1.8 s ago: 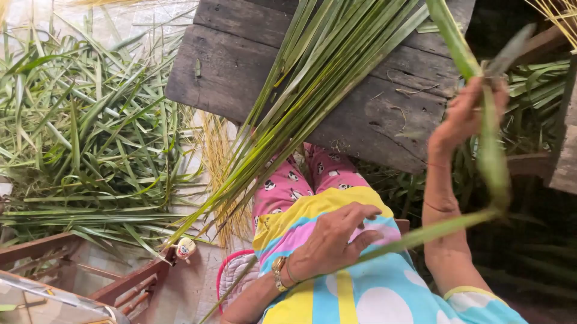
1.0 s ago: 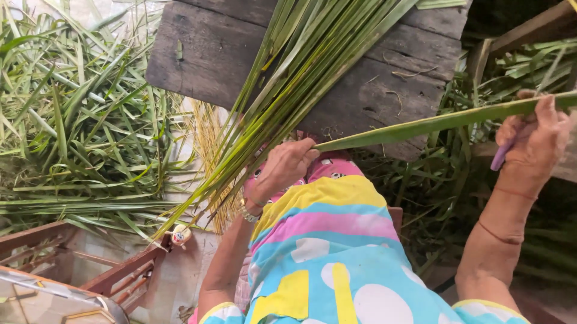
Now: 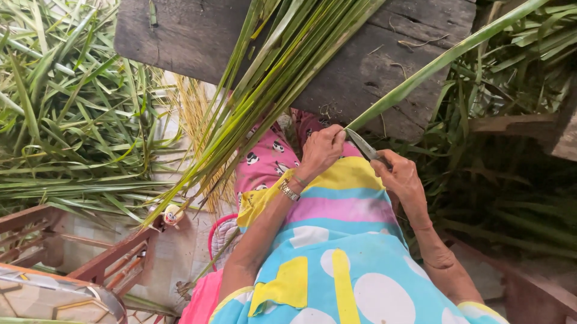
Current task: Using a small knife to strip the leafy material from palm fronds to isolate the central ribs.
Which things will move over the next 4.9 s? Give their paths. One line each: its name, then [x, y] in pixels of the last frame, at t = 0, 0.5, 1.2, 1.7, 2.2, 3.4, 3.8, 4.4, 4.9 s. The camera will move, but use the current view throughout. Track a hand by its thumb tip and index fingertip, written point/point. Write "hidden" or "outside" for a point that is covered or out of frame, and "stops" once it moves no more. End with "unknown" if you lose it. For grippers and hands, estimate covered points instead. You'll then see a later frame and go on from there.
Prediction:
small knife with purple handle: [375, 157] [373, 158] [372, 158] [368, 155] [363, 146] [451, 87] [515, 58] outside outside
single green palm leaflet with central rib: [437, 65] [433, 71] [427, 70] [410, 60] [410, 52] [476, 49] [455, 73] [432, 89] [414, 95]
left hand: [343, 132]/[343, 139] [345, 136]/[348, 138] [343, 138]/[340, 141] [339, 136]/[336, 140] [339, 134]/[335, 138] [341, 147]/[339, 151] [297, 162]/[301, 167] [243, 174]/[244, 170] [194, 176]/[194, 171]
right hand: [374, 162]/[372, 160] [376, 165]/[373, 163] [376, 167]/[374, 165] [369, 163]/[368, 162] [361, 154]/[366, 139] [443, 88]/[449, 72] [507, 59]/[516, 44] outside outside

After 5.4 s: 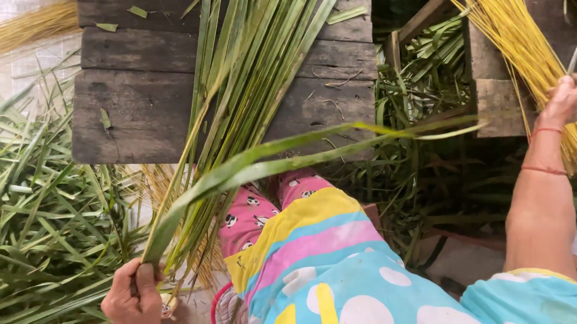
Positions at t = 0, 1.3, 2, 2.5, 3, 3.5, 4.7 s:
small knife with purple handle: [572, 68] [372, 188] [397, 189] [370, 183] [388, 171] [384, 169] [384, 167]
single green palm leaflet with central rib: [206, 106] [357, 98] [407, 100] [415, 147] [411, 149] [409, 142] [411, 136]
left hand: [144, 264]/[145, 259] [340, 177]/[345, 180] [345, 172]/[346, 173] [357, 189]/[356, 189] [347, 189]/[338, 167] [293, 191]/[256, 140] [111, 81]/[39, 68]
right hand: [566, 76]/[561, 73] [358, 190]/[371, 204] [398, 193]/[392, 195] [368, 185]/[364, 179] [384, 168]/[386, 178] [381, 166]/[383, 172] [381, 165]/[380, 167]

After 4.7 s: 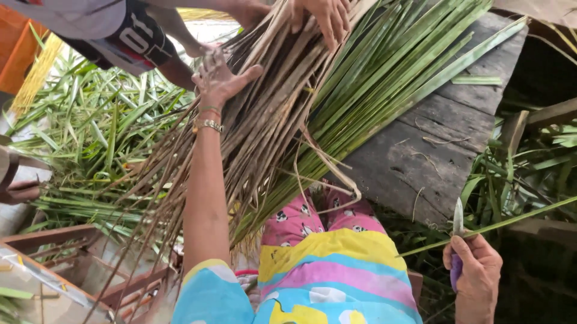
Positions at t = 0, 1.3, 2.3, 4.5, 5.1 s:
small knife with purple handle: [457, 239] [445, 228] [460, 239] [459, 244] [464, 244]
single green palm leaflet with central rib: [505, 222] [490, 206] [524, 215] [513, 225] [544, 225]
bundle of dried brown palm leaves: [257, 121] [293, 99] [298, 94] [314, 164] [314, 164]
left hand: [259, 69]/[217, 43] [311, 65]/[277, 47] [305, 63]/[275, 45] unknown
right hand: [455, 236]/[453, 237] [442, 225]/[441, 227] [457, 236]/[453, 240] [456, 243]/[454, 250] [461, 263]/[461, 256]

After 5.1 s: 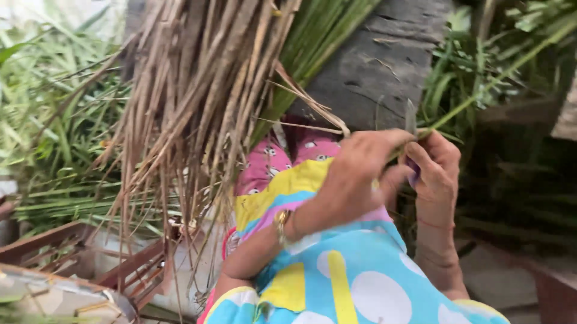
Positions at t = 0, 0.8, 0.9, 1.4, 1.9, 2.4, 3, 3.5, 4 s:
small knife with purple handle: [412, 140] [388, 150] [385, 154] [387, 154] [388, 149] [435, 128] [420, 132] [436, 119] [444, 112]
single green palm leaflet with central rib: [482, 92] [476, 96] [479, 102] [482, 102] [490, 88] [451, 106] [404, 129] [386, 137] [353, 145]
left hand: [408, 174]/[409, 152] [376, 148]/[378, 149] [377, 149]/[378, 149] [377, 151]/[375, 154] [376, 153]/[374, 156] [338, 178]/[336, 182] [298, 201]/[296, 208] [252, 218]/[254, 220] [208, 223]/[210, 224]
right hand: [410, 160]/[410, 153] [382, 156]/[379, 142] [380, 159]/[376, 139] [381, 158]/[377, 144] [385, 153]/[382, 152] [434, 122]/[427, 116] [423, 124]/[411, 117] [440, 106]/[428, 102] [449, 101]/[439, 96]

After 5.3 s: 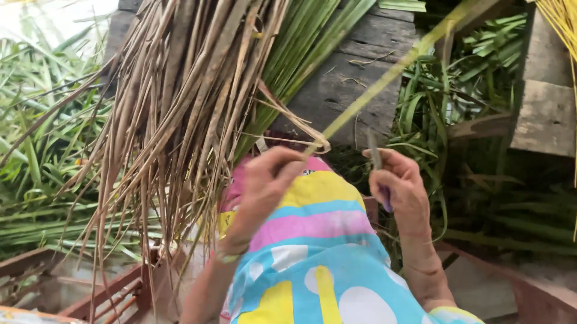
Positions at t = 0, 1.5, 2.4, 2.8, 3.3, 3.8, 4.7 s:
small knife with purple handle: [378, 167] [392, 166] [380, 151] [374, 167] [407, 151] [388, 155] [403, 143]
single green palm leaflet with central rib: [389, 76] [438, 103] [434, 108] [425, 121] [420, 125] [428, 106] [378, 148]
left hand: [304, 165]/[306, 159] [351, 181]/[351, 191] [324, 181]/[323, 185] [333, 189]/[330, 198] [309, 208]/[307, 219] [325, 192]/[323, 193] [288, 209]/[287, 217]
right hand: [373, 172]/[364, 152] [380, 168]/[372, 151] [369, 163]/[363, 151] [366, 175]/[357, 165] [401, 153]/[400, 148] [382, 157]/[375, 146] [408, 141]/[398, 127]

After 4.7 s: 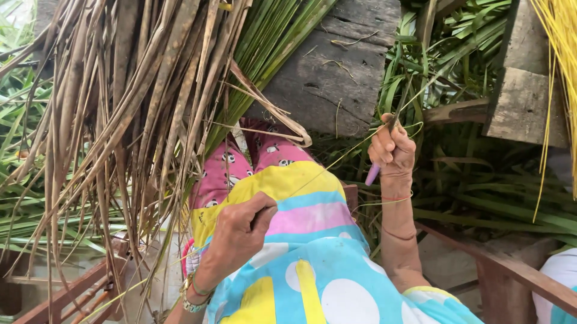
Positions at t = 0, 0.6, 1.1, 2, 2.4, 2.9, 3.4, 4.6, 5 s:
small knife with purple handle: [389, 133] [389, 127] [404, 127] [356, 157] [372, 144] [397, 120] [401, 112] [353, 167] [344, 164]
single green palm leaflet with central rib: [365, 140] [345, 147] [289, 182] [395, 103] [399, 104] [368, 133] [345, 138] [384, 102] [397, 111]
left hand: [270, 209]/[269, 217] [243, 222]/[243, 228] [176, 235]/[186, 233] [328, 172]/[327, 183] [307, 188]/[304, 200] [274, 210]/[270, 226] [234, 215]/[239, 226] [317, 162]/[316, 170] [312, 173]/[318, 179]
right hand: [394, 131]/[384, 116] [396, 121]/[387, 108] [416, 115]/[413, 106] [352, 164]/[343, 146] [374, 146]/[363, 127] [402, 118]/[395, 102] [411, 107]/[406, 93] [348, 168]/[344, 139] [342, 170]/[331, 151]

